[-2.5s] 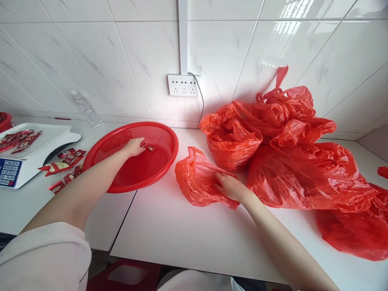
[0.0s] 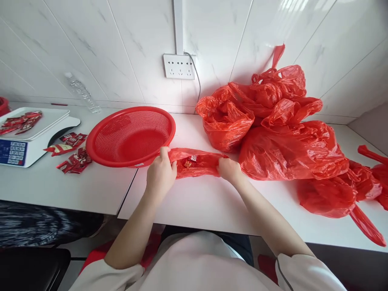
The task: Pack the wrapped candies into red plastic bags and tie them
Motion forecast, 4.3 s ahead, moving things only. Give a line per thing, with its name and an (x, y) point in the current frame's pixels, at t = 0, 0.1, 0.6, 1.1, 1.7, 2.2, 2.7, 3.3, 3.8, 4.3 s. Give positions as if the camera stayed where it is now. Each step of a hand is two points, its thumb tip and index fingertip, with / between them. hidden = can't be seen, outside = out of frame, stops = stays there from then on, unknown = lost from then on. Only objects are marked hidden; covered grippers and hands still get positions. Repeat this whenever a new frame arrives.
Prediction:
red plastic bag: (195, 164) (193, 165) (198, 152) (200, 171) (207, 168) (206, 164) (207, 169) (201, 167) (206, 161) (212, 157)
left hand: (172, 162)/(172, 153) (167, 165)/(166, 163) (164, 120)/(165, 108) (222, 154)/(214, 158) (211, 132)/(223, 139) (214, 138)/(221, 148) (209, 150)/(222, 137) (193, 145)/(201, 138) (174, 150)/(180, 147) (206, 170)/(201, 145)
right hand: (216, 167)/(220, 164) (218, 165)/(220, 165) (262, 97)/(256, 106) (205, 143)/(196, 147) (229, 134)/(234, 127) (230, 143)/(221, 136) (211, 149)/(201, 155) (212, 143)/(206, 146) (229, 143)/(223, 146) (225, 145)/(237, 128)

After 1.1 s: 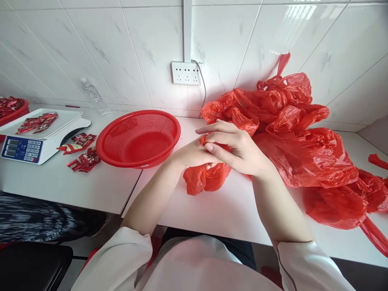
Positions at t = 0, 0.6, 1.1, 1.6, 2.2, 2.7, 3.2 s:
red plastic bag: (206, 174) (212, 171) (211, 167) (212, 172) (206, 170) (211, 164) (217, 161)
left hand: (228, 158)/(219, 161) (217, 136)/(229, 143) (220, 142)/(226, 152) (215, 154)/(228, 141) (199, 148)/(207, 141) (180, 152)/(186, 150) (210, 174)/(206, 149)
right hand: (211, 147)/(203, 150) (235, 138)/(239, 132) (235, 147)/(226, 140) (216, 152)/(206, 158) (217, 147)/(211, 149) (234, 148)/(228, 150) (230, 149)/(242, 133)

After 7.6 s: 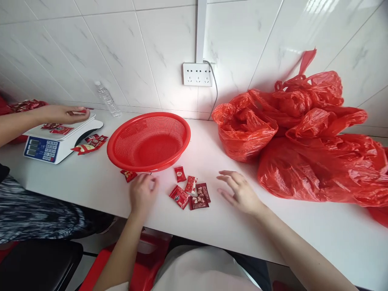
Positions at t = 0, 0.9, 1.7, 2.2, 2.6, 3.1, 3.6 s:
red plastic bag: hidden hidden (314, 58) (234, 158) (227, 167) (218, 197) (244, 189)
bunch of red wrapped candies: (190, 192) (197, 176) (229, 194) stops
left hand: (159, 178)/(157, 179) (196, 185)/(196, 167) (211, 159)/(213, 147) (228, 178)/(228, 164) (202, 184)/(215, 165) unknown
right hand: (221, 191)/(218, 179) (199, 178)/(197, 169) (345, 21)/(340, 32) (270, 114)/(262, 120) unknown

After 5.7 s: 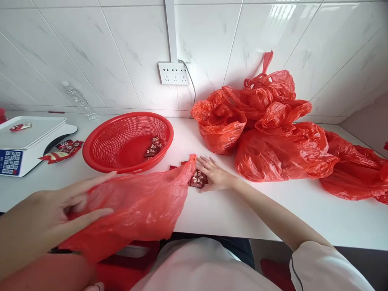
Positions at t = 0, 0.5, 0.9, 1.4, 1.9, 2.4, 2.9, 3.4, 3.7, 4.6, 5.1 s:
red plastic bag: (186, 179) (176, 172) (168, 166) (179, 169) (201, 167) (204, 182) (204, 170) (207, 160) (207, 160) (203, 165) (207, 166)
bunch of red wrapped candies: (196, 178) (186, 174) (204, 165) (240, 147) (216, 148) (198, 172) (207, 167) hidden hidden (200, 159) (210, 167)
red and gold wrapped candies: hidden hidden hidden hidden hidden (169, 172) (169, 172) (169, 172) (172, 170) (200, 155) hidden
right hand: (201, 191)/(193, 163) (186, 179)/(184, 167) unknown

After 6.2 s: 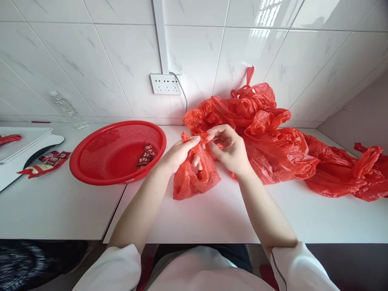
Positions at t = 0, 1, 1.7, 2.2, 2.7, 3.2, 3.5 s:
red plastic bag: (194, 172) (199, 179) (201, 167) (195, 177) (196, 178) (288, 217) (328, 189)
left hand: (201, 137)/(206, 150) (200, 149)/(205, 129) (171, 160)/(179, 154) (195, 179)/(192, 168) (193, 176)/(189, 178) (180, 167)/(179, 169) (179, 166)/(178, 169)
right hand: (211, 142)/(211, 135) (197, 150)/(195, 155) (228, 147)/(223, 152) (193, 182)/(193, 167) (200, 176)/(199, 176) (292, 199)/(293, 200) (307, 185)/(359, 185)

